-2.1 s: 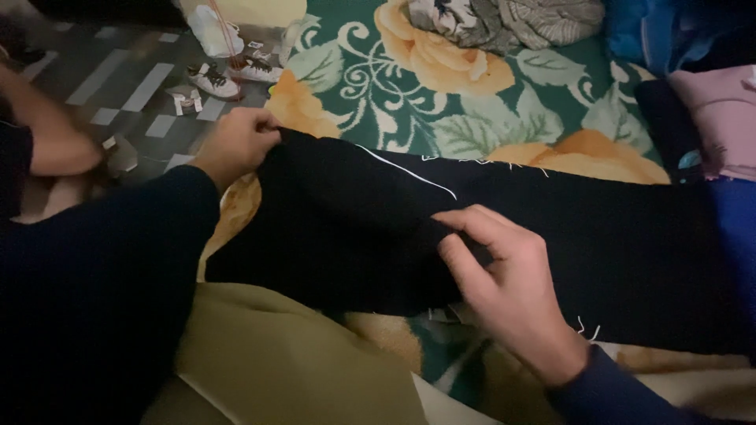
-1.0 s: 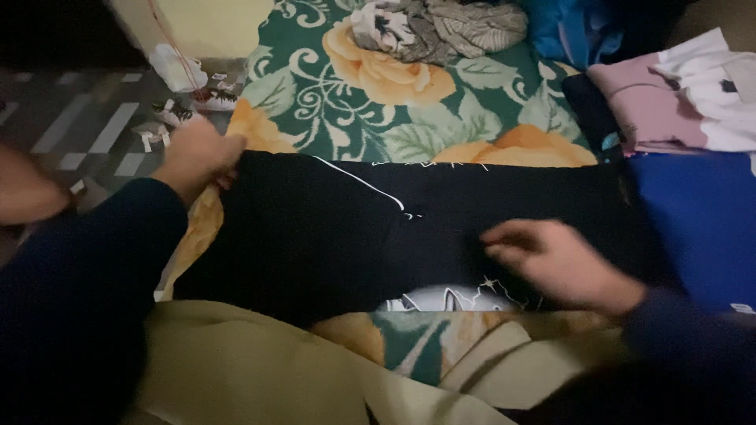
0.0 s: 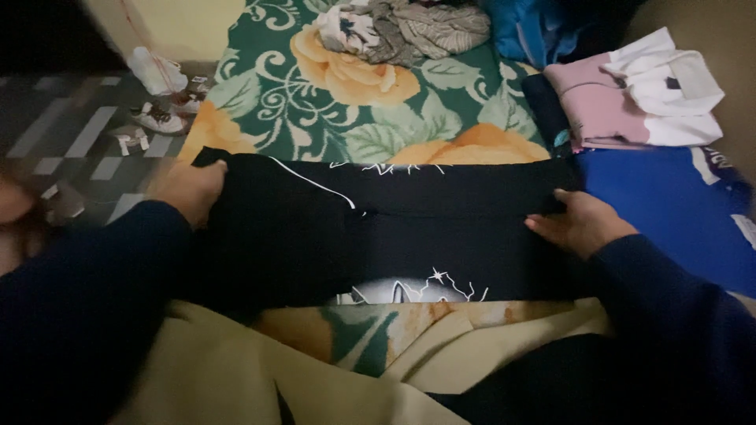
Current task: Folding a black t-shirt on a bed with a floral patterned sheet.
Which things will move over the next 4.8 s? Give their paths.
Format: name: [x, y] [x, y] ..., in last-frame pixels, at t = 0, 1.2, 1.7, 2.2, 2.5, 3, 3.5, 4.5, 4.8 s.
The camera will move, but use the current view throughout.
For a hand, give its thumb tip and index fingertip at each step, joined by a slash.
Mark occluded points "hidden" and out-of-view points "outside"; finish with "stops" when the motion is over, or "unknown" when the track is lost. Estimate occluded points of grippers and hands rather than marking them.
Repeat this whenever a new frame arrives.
left hand: [223, 166]/[205, 187] [275, 172]/[238, 150] [278, 181]/[221, 166] [347, 191]/[308, 161] [287, 177]/[243, 157] [302, 186]/[266, 159] [273, 219]/[274, 201] [263, 220]/[268, 202] [265, 221]/[271, 200]
right hand: [573, 203]/[546, 215] [483, 189]/[523, 168] [448, 195]/[481, 168] [417, 203]/[438, 174] [492, 182]/[527, 163] [448, 196]/[476, 172] [322, 293]/[314, 274] [332, 274]/[339, 276] [332, 276]/[342, 274]

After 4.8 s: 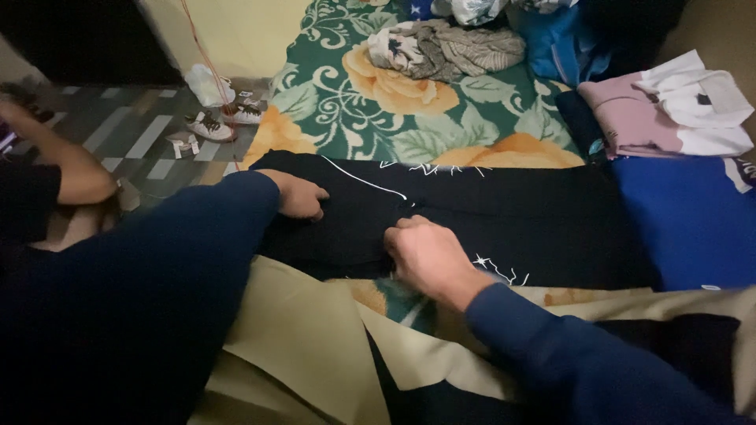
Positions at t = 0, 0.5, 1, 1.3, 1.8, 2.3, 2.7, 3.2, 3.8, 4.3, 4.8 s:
black t-shirt with white cartoon print: [443, 222] [449, 223] [434, 220] [432, 215] [428, 221] stops
left hand: [323, 210]/[326, 194] [318, 226]/[318, 196] [297, 186]/[288, 181] [296, 174]/[285, 168] [296, 181]/[295, 178] [301, 184]/[295, 186] [310, 185]/[294, 184] [345, 209]/[345, 185] [330, 174]/[327, 177] [298, 169]/[291, 179] [304, 153]/[301, 165]
right hand: [388, 257]/[396, 256] [375, 213]/[385, 217] [334, 286]/[309, 243] [307, 222]/[303, 197] [309, 266]/[294, 222] [349, 274]/[348, 227] [359, 277]/[355, 264] [365, 185]/[363, 189] [403, 211]/[416, 217] [387, 166]/[402, 171] [387, 174]/[397, 176]

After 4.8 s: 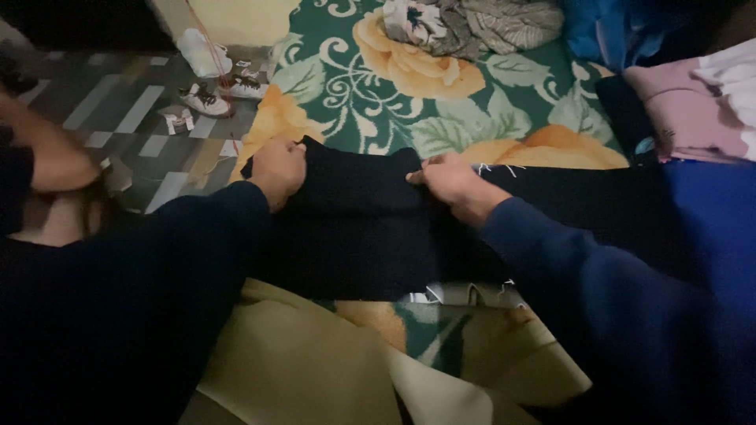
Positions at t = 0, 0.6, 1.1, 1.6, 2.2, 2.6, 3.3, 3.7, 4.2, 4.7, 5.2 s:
black t-shirt with white cartoon print: [446, 230] [454, 233] [460, 231] [460, 231] [444, 234] [449, 236] [452, 237] [450, 234] [391, 227] [400, 229] [392, 226]
left hand: [309, 144]/[306, 157] [310, 152]/[301, 164] [357, 193]/[341, 160] [371, 192]/[350, 164] [535, 286]/[524, 254] [643, 308]/[645, 292] [693, 274]/[681, 289] [698, 260]/[660, 255] [459, 275]/[435, 270] [462, 255]/[439, 252] [466, 253]/[451, 240]
right hand: [405, 172]/[415, 173] [415, 185]/[425, 176] [359, 212]/[374, 176] [383, 212]/[397, 178] [679, 210]/[677, 212] [634, 202]/[655, 205] [645, 187]/[660, 186] [620, 155]/[643, 151] [441, 189]/[448, 181] [466, 194]/[462, 187] [427, 183]/[446, 179]

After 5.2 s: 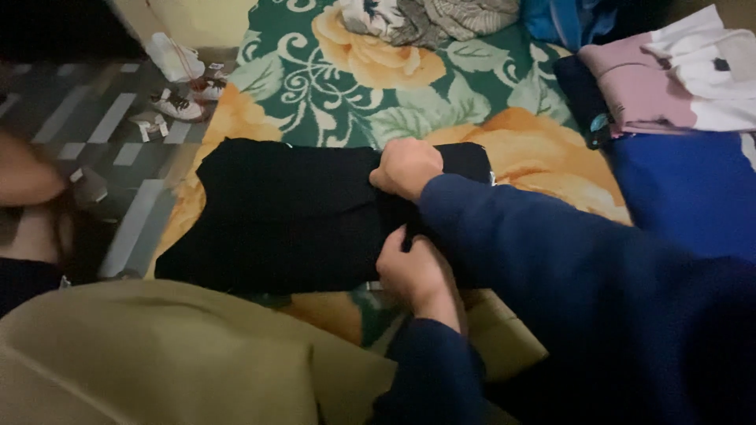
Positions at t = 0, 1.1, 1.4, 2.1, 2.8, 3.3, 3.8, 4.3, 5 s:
black t-shirt with white cartoon print: [340, 216] [329, 216] [329, 217] [334, 217] [331, 216] [331, 216] [331, 216] [331, 216] [338, 234]
left hand: [414, 238]/[401, 227] [392, 218]/[381, 213] [386, 217]/[379, 195] [348, 243]/[333, 232] [417, 194]/[401, 167] [399, 183]/[382, 152] [401, 201]/[371, 167] [392, 216]/[362, 176] [461, 268]/[448, 231]
right hand: [374, 171]/[396, 167] [391, 134]/[401, 138] [376, 145]/[384, 146] [350, 172]/[368, 176] [421, 212]/[447, 180] [436, 185]/[459, 158] [433, 231]/[465, 193] [454, 241]/[488, 217] [461, 230]/[476, 227]

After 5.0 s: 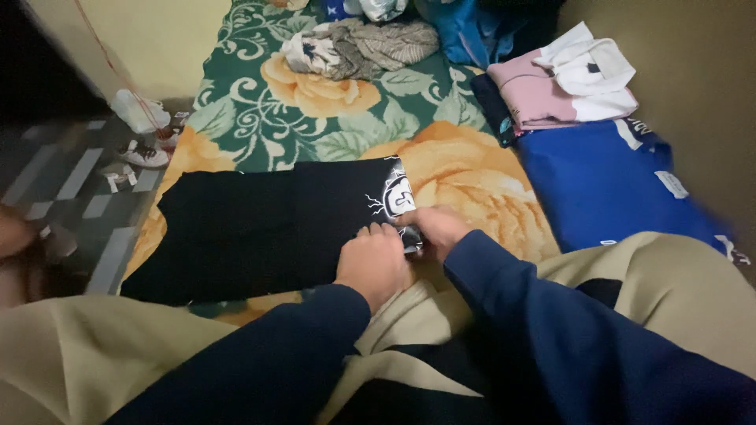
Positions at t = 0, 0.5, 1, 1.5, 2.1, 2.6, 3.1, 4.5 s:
black t-shirt with white cartoon print: [280, 233] [284, 232] [283, 230] [283, 228] [277, 223] [285, 221] [392, 221] [316, 236]
left hand: [399, 255]/[385, 226] [413, 261]/[407, 262] [403, 275]/[399, 262] [415, 273]/[394, 230] [404, 237]/[398, 241] [413, 226]/[413, 240] [515, 244]/[502, 240] [238, 267]/[214, 275]
right hand: [393, 222]/[410, 220] [407, 219]/[419, 221] [404, 221]/[416, 222] [401, 225]/[412, 225] [404, 198]/[401, 206] [394, 184]/[393, 189] [517, 169]/[507, 164] [331, 169]/[344, 172]

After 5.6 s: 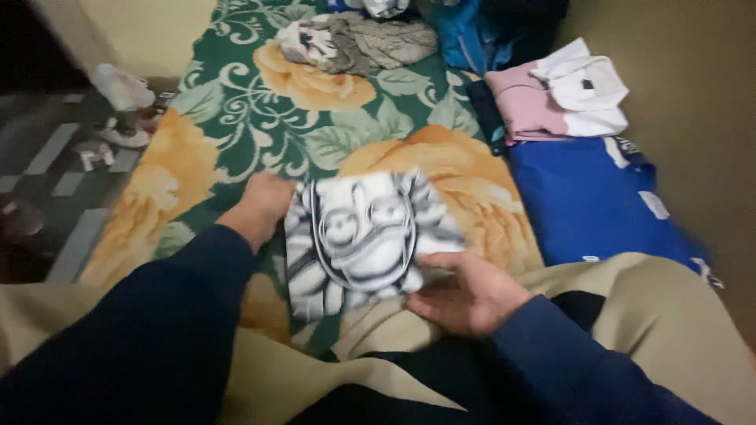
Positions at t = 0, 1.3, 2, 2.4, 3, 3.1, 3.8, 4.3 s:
black t-shirt with white cartoon print: [366, 240] [377, 238] [378, 236] [369, 237] [369, 237] [369, 237] [370, 236] [417, 211]
left hand: [282, 195]/[279, 198] [307, 191]/[303, 197] [301, 193]/[300, 196] [365, 221]/[359, 198] [360, 215]/[334, 189] [352, 216]/[327, 190] [352, 202]/[338, 198] [340, 189]/[345, 195]
right hand: [421, 250]/[422, 266] [426, 192]/[427, 192] [441, 192]/[435, 191] [368, 214]/[372, 201] [367, 208]/[384, 190] [367, 214]/[386, 196] [350, 193]/[360, 210] [390, 166]/[405, 176]

